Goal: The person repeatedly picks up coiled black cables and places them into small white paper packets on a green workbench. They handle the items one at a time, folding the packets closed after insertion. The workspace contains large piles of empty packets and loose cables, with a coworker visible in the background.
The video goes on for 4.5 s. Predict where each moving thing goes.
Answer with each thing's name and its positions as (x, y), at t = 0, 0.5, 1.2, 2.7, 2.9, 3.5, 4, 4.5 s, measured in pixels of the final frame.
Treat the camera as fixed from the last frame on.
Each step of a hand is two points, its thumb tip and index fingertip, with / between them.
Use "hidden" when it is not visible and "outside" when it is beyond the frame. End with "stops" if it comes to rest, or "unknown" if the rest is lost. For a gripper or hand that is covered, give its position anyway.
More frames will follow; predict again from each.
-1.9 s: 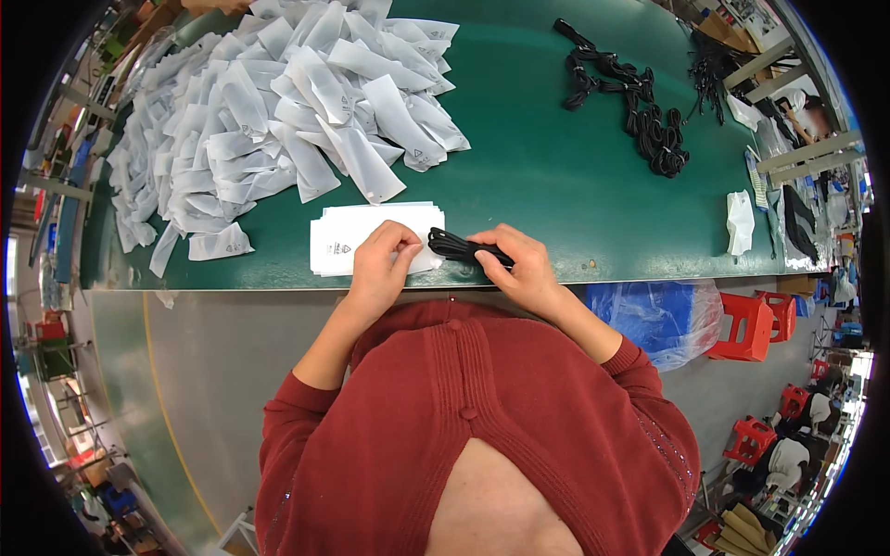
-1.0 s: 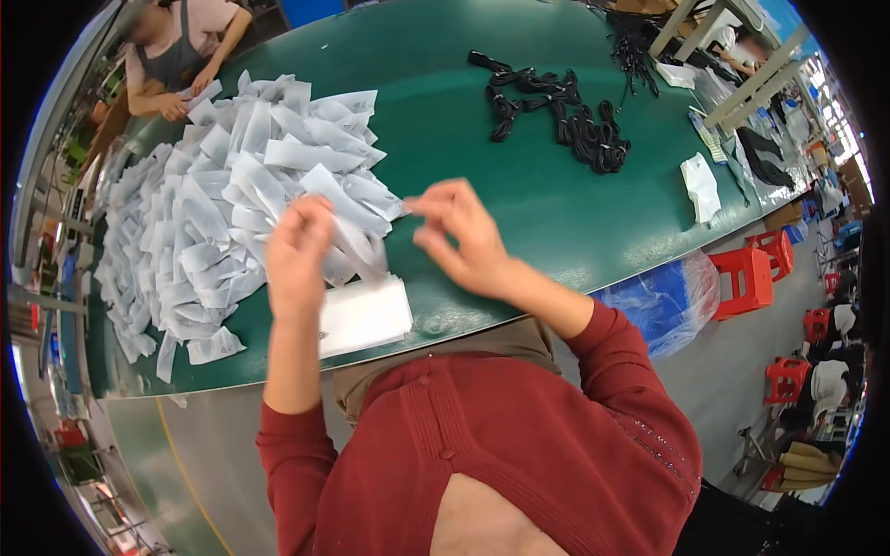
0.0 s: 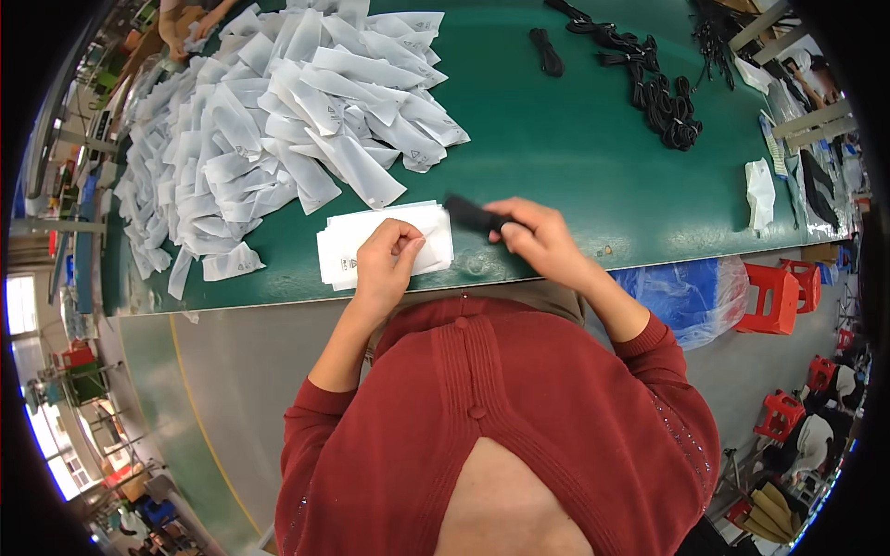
coiled black cable: (480, 218) (481, 257) hidden hidden hidden hidden hidden hidden
coiled black cable: (547, 51) (547, 51) (550, 49) (476, 230) (487, 219) hidden hidden hidden
coiled black cable: hidden hidden hidden hidden hidden hidden (600, 117) (536, 125)
white paper packet: (387, 247) (394, 247) (323, 73) hidden hidden hidden hidden hidden
left hand: (418, 241)/(415, 240) (434, 247)/(431, 245) (300, 101)/(292, 83) (411, 216)/(405, 212) (417, 216)/(412, 213) (262, 89)/(274, 72) outside (316, 504)/(412, 528)
right hand: (505, 227)/(487, 211) (486, 235)/(473, 249) (545, 58)/(564, 51) (470, 245)/(462, 227) (469, 230)/(470, 210) (649, 81)/(671, 73) (594, 112)/(608, 95) (578, 14)/(596, 9)

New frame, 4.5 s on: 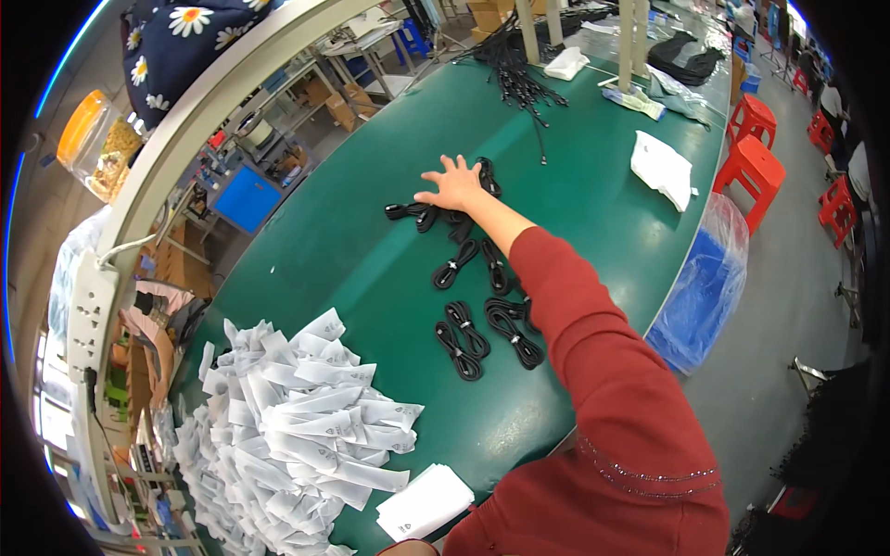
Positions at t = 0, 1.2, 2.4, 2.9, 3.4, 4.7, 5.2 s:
coiled black cable: hidden (484, 205) (483, 470) (457, 478) hidden hidden hidden
white paper packet: hidden (423, 506) (427, 505) (425, 504) (416, 465) hidden hidden
left hand: outside (409, 514)/(404, 509) (455, 489)/(450, 491) (428, 482)/(426, 483) (329, 471)/(319, 464) (352, 426)/(343, 408) (342, 412)/(330, 395)
right hand: (416, 200)/(425, 175) (487, 210)/(479, 194) (484, 472)/(470, 467) (462, 486)/(443, 475) (463, 359)/(459, 346) (470, 364)/(452, 344) (472, 359)/(454, 341)

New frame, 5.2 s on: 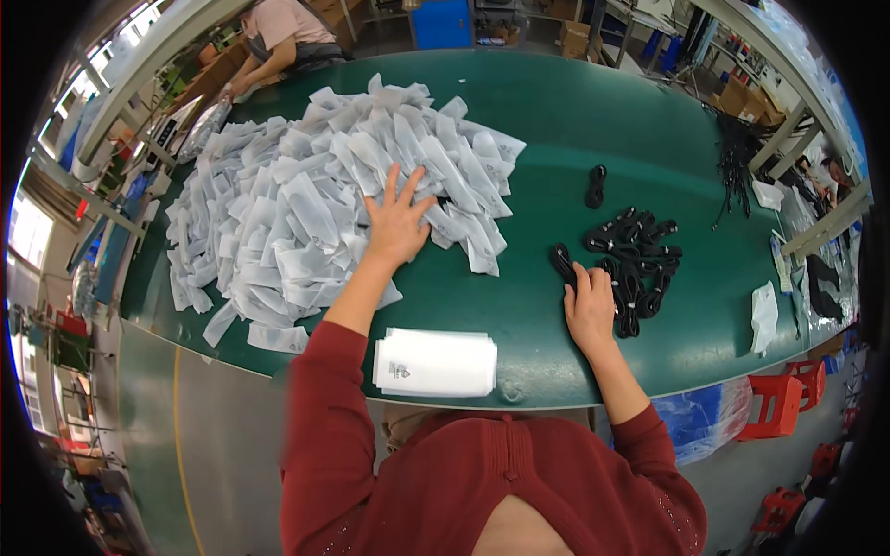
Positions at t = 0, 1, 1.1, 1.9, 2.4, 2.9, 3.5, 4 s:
coiled black cable: (567, 270) (532, 319) (521, 345) (501, 372) hidden hidden hidden hidden
white paper packet: (435, 363) (435, 359) (434, 358) (440, 361) (418, 259) (328, 211) (322, 176) (322, 155)
pile of white packets: (334, 199) (325, 202) (325, 202) (325, 202) (325, 202) (320, 193) (308, 178) (300, 168)
left hand: (423, 227)/(431, 204) (473, 363)/(469, 359) (467, 359)/(466, 356) (468, 350)/(466, 347) (381, 230)/(384, 222) (347, 295)/(294, 259) (331, 245)/(298, 206) (329, 214)/(298, 182)
right hand: (571, 288)/(578, 263) (534, 332)/(534, 306) (526, 357)/(522, 329) (497, 378)/(488, 355) (449, 270)/(446, 251) (392, 276)/(400, 214) (365, 227)/(376, 174) (359, 199)/(377, 153)

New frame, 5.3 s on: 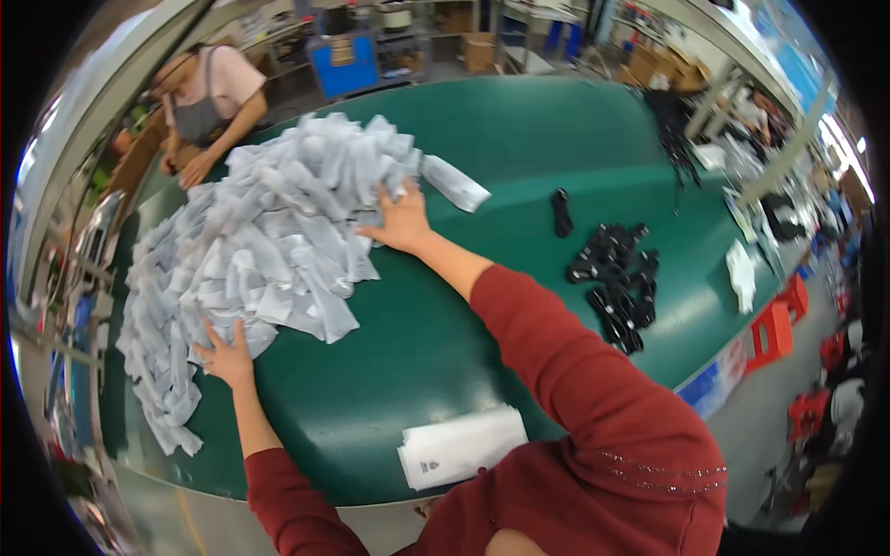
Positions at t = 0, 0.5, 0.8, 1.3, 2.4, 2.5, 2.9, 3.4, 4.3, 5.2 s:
coiled black cable: (562, 213) (561, 223) (526, 283) (551, 421) (554, 444) (553, 435) (571, 411) hidden hidden hidden
coiled black cable: (613, 321) (613, 321) (613, 321) (613, 321) (613, 321) (613, 321) (613, 321) (604, 303) (539, 432) hidden
coiled black cable: (640, 335) (640, 335) (640, 335) (640, 335) (640, 335) (640, 335) (640, 335) (640, 335) (640, 335) (631, 319)
white paper packet: (463, 446) (463, 446) (463, 446) (459, 439) (490, 456) (501, 451) (533, 436) (457, 353) (474, 344) (474, 344)
white paper packet: hidden hidden hidden hidden hidden hidden hidden (468, 444) (462, 442) (406, 319)
pile of white packets: (264, 243) (307, 341) stops
left hand: (237, 321)/(205, 318) (278, 369)/(253, 358) (488, 435)/(488, 425) (485, 423)/(483, 423) (505, 416)/(503, 415) (498, 405)/(495, 405) (521, 375)/(517, 373) (385, 333)/(372, 318) (490, 432)/(488, 432) (368, 320)/(358, 304)
right hand: (358, 231)/(381, 185) (549, 206)/(552, 201) (524, 273)/(509, 246) (544, 412)/(532, 392) (530, 424)/(532, 415) (533, 419)/(535, 406) (539, 397)/(547, 381) (589, 319)/(607, 307) (552, 432)/(542, 418) (617, 328)/(634, 309)

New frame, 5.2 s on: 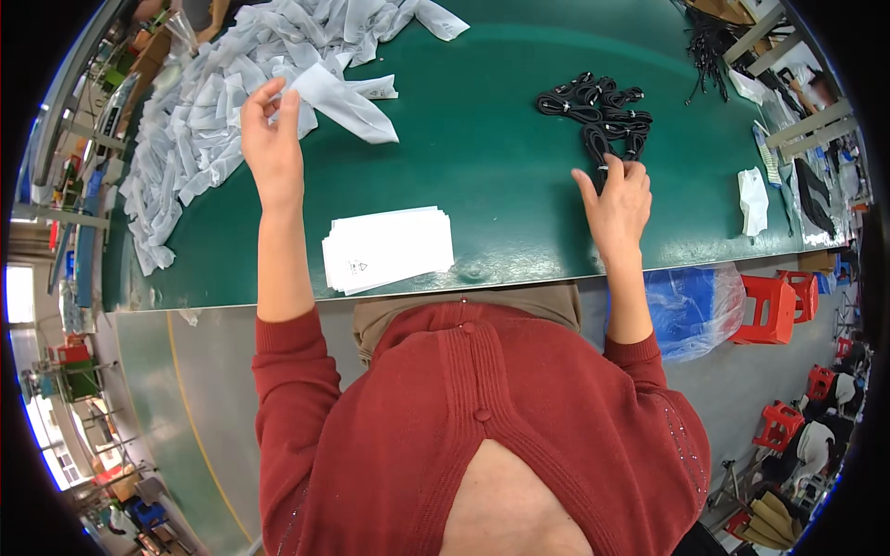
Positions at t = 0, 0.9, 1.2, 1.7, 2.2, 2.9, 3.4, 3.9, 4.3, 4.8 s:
coiled black cable: (601, 163) (478, 247) (481, 263) (452, 235) hidden hidden hidden hidden hidden hidden
coiled black cable: hidden (605, 150) (605, 150) (605, 150) (587, 151) (474, 235) (474, 252) hidden hidden hidden
coiled black cable: (636, 142) (636, 142) (636, 142) (636, 142) (636, 142) (636, 142) (636, 142) (549, 166) (544, 168) (515, 182)
white paper packet: (389, 249) (389, 249) (391, 253) (396, 243) (337, 128) stops
white paper packet: hidden hidden hidden hidden (391, 246) (390, 249) (394, 254) (362, 146) (306, 89) (326, 94)
left hand: (299, 92)/(297, 83) (422, 242)/(419, 240) (430, 253)/(428, 252) (426, 231)/(420, 229) (409, 220)/(408, 204) (421, 245)/(416, 242) (431, 250)/(427, 247) (333, 111)/(337, 106) (255, 65)/(264, 62) (436, 251)/(434, 242)
right hand: (587, 173)/(609, 159) (502, 257)/(493, 239) (496, 266)/(483, 261) (457, 250)/(461, 212) (591, 164)/(598, 146) (479, 249)/(474, 226) (467, 261)/(457, 239) (526, 171)/(542, 149) (541, 191)/(555, 160) (521, 189)/(524, 180)

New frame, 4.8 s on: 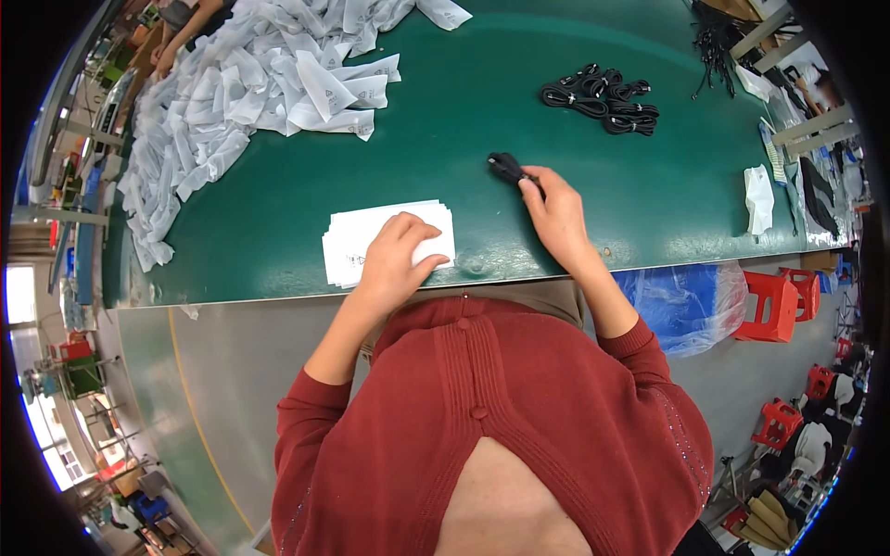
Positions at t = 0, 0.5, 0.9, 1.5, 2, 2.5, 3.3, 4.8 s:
coiled black cable: (519, 175) (473, 240) (473, 249) hidden hidden hidden hidden hidden
coiled black cable: (570, 99) (570, 99) (570, 99) (567, 92) (534, 148) (487, 224) (472, 228) hidden
coiled black cable: hidden hidden hidden hidden (558, 127) (547, 136) (547, 136) (478, 235)
white paper packet: (389, 243) (390, 243) (409, 224) (334, 87) (344, 68) hidden hidden hidden
white paper packet: hidden hidden hidden (391, 242) (389, 242) (390, 243) (394, 236) (316, 57)
left hand: (437, 245)/(435, 236) (427, 239)/(424, 235) (443, 247)/(439, 242) (273, 63)/(279, 54) (439, 249)/(433, 239) (423, 233)/(420, 232) (429, 220)/(425, 216) (421, 244)/(420, 237)
right hand: (524, 182)/(527, 173) (488, 254)/(481, 229) (474, 244)/(469, 228) (549, 93)/(564, 60) (540, 162)/(545, 139) (487, 236)/(484, 224) (467, 242)/(460, 208) (489, 247)/(480, 219)

